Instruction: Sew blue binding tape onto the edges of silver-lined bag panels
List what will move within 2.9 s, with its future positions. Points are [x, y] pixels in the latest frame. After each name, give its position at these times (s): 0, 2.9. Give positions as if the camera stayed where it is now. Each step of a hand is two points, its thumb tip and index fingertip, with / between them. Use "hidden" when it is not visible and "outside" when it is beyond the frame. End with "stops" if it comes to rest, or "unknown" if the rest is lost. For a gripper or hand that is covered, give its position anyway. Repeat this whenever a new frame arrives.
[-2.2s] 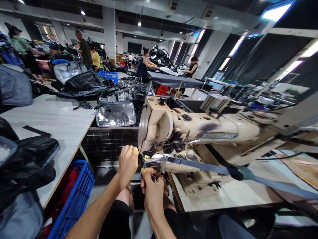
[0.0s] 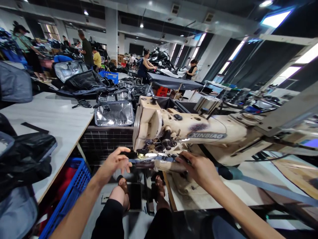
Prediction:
silver-lined black bag panel: [21, 163] [26, 193]
blue binding tape: [204, 169] [221, 181]
left hand: [125, 160]/[125, 153] [71, 157]/[60, 149]
right hand: [178, 158]/[179, 158] [81, 191]/[85, 204]

